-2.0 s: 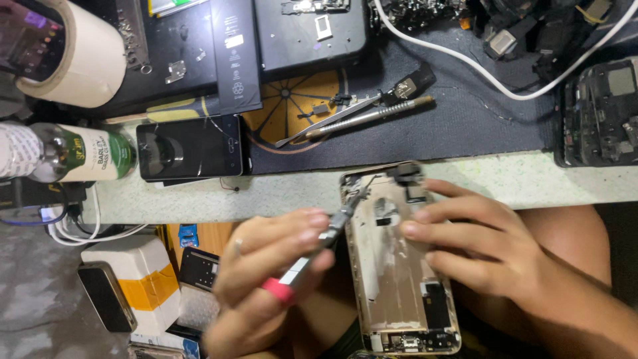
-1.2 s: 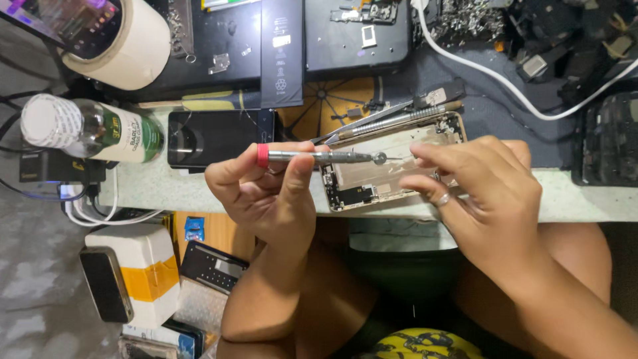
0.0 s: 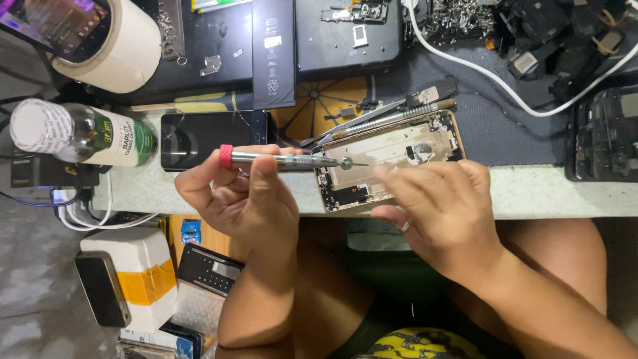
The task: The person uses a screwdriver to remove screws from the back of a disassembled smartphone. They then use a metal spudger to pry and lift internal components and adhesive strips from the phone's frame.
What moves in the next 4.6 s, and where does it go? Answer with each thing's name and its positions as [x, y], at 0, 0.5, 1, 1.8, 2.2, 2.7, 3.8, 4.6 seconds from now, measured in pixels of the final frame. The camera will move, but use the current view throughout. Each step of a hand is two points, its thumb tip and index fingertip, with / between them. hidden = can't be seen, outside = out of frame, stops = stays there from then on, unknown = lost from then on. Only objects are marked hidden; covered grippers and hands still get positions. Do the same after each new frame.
silver screwdriver with red cap: [289, 161] [322, 170] [352, 182] [350, 177] [348, 179] [348, 183] [356, 204] [368, 224]
gold smartphone back housing: [389, 162] [389, 207] [405, 230] [423, 248] [426, 250] [427, 261] [436, 262] [436, 263]
left hand: [265, 160]/[223, 159] [301, 184]/[261, 175] [352, 194]/[319, 187] [333, 193]/[303, 181] [333, 193]/[304, 178] [335, 193]/[306, 180] [363, 213]/[332, 215] [383, 226]/[344, 243]
right hand: [381, 209]/[384, 175] [412, 249]/[401, 234] [434, 236]/[440, 236] [431, 240]/[449, 223] [432, 230]/[449, 218] [432, 225]/[449, 218] [447, 219]/[453, 217] [441, 219]/[451, 217]

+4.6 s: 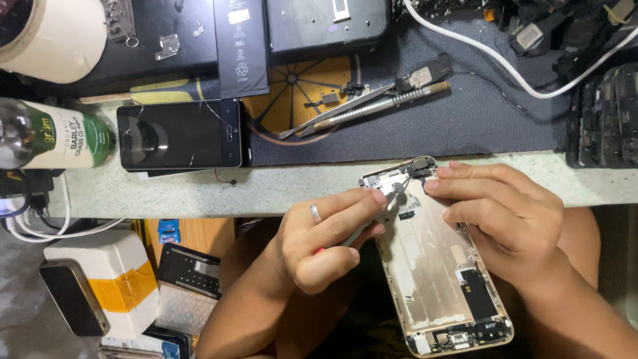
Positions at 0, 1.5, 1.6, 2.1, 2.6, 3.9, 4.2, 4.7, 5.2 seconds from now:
gold smartphone back housing: [436, 257] [433, 259] [432, 259] [426, 256] stops
left hand: [378, 221]/[335, 247] [378, 210]/[332, 245] [376, 210]/[327, 248] [385, 215]/[343, 249] [389, 209]/[354, 248] [385, 207]/[346, 246] [386, 207]/[348, 245] [384, 207]/[343, 242] [379, 210]/[340, 244]
right hand: [441, 209]/[453, 208] [432, 219]/[453, 210] stops

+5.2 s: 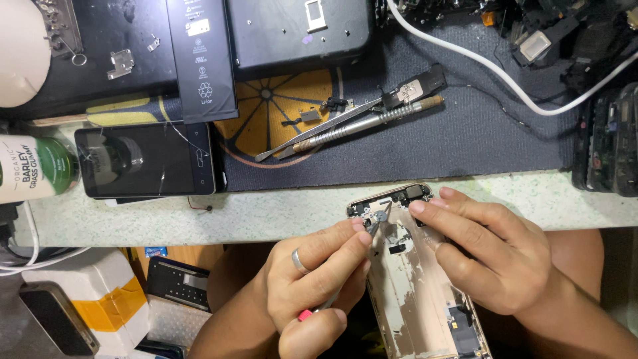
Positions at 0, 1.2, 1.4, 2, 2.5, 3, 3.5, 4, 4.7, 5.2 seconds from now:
silver screwdriver with red cap: [349, 265] [346, 264] [340, 251] [311, 235] [58, 228] [80, 167] [212, 180] [312, 163] [358, 260] [354, 256]
left hand: [368, 242]/[322, 294] [372, 243]/[328, 291] [353, 238]/[310, 290] [313, 255]/[310, 245] [65, 203]/[39, 198] [86, 171]/[75, 167] [227, 172]/[211, 168] [294, 147]/[292, 140] [358, 229]/[382, 205] [352, 228]/[372, 213]
right hand: [429, 240]/[450, 239] [432, 243]/[440, 233] [445, 236]/[442, 230] [426, 224]/[438, 228] [426, 223]/[437, 230] [428, 227]/[441, 232] [420, 235]/[443, 239] [420, 237]/[442, 236] [420, 232]/[439, 237] [426, 232]/[435, 235]

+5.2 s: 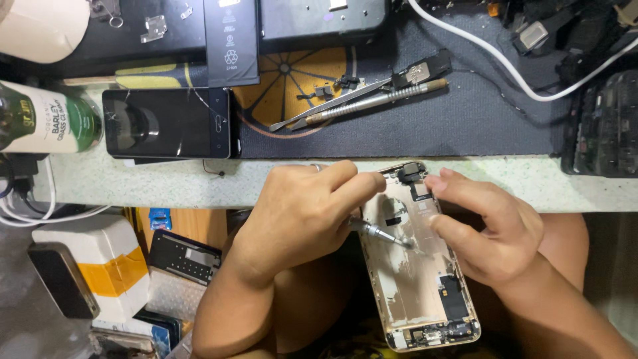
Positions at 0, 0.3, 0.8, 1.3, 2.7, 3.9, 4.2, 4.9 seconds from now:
silver screwdriver with red cap: [361, 226] [365, 230] [340, 169] [266, 155] [387, 152] [380, 154] [382, 153] [397, 153]
gold smartphone back housing: [414, 256] [413, 256] [410, 259] [391, 240] stops
left hand: [359, 201]/[381, 185] [363, 206]/[397, 178] [348, 188]/[329, 161] [269, 166]/[193, 153] [396, 159]/[392, 138] [399, 158]/[382, 140] [399, 156]/[383, 142] [404, 157]/[389, 142]
right hand: [429, 210]/[438, 211] [426, 213]/[436, 212] [428, 214]/[440, 217] [416, 209]/[418, 206] [411, 214]/[426, 214] [415, 221]/[412, 206] [415, 221]/[415, 205] [419, 224]/[425, 213]

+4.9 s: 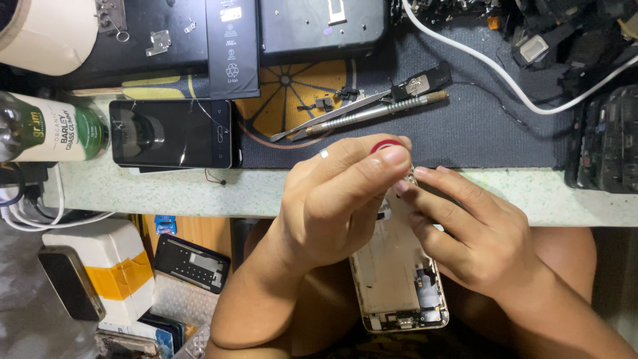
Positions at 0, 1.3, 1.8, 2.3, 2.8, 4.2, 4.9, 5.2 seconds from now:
silver screwdriver with red cap: [393, 160] [375, 141] [344, 132] [361, 134] [365, 136] [399, 143] [407, 153] [404, 158]
left hand: [401, 163]/[382, 150] [387, 152]/[364, 123] [365, 149]/[315, 110] [375, 151]/[344, 106] [379, 151]/[352, 108] [408, 158]/[395, 135] [407, 151]/[399, 137] [406, 154]/[403, 148]
right hand: [420, 229]/[426, 218] [417, 218]/[421, 208] stops

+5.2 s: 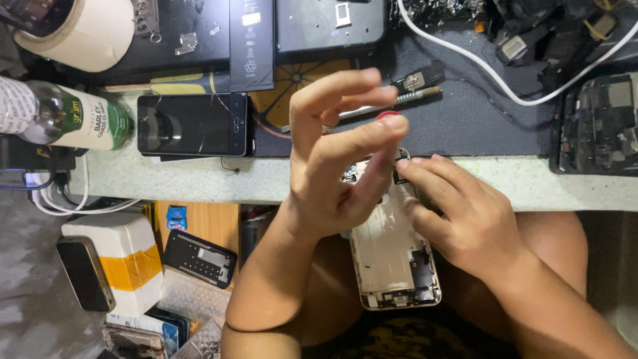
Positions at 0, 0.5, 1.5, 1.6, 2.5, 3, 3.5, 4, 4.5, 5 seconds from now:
silver screwdriver with red cap: [393, 134] [382, 132] [362, 124] [355, 123] [358, 128] [364, 142] [365, 147] [371, 151] [378, 157] [402, 144]
left hand: [397, 135]/[390, 119] [389, 137]/[378, 119] [385, 138]/[345, 101] [379, 136]/[329, 98] [379, 144]/[318, 102] [387, 156]/[326, 116] [390, 159]/[329, 120] [399, 151]/[346, 134] [403, 158]/[366, 142] [377, 162]/[397, 125]
right hand: [411, 205]/[417, 201] [408, 203]/[415, 203] [410, 202]/[413, 196] [412, 203]/[410, 194] [417, 196]/[401, 169] [421, 192]/[403, 170] [418, 200]/[402, 172] [425, 201]/[400, 170] [425, 200]/[400, 174] [419, 208]/[397, 183]

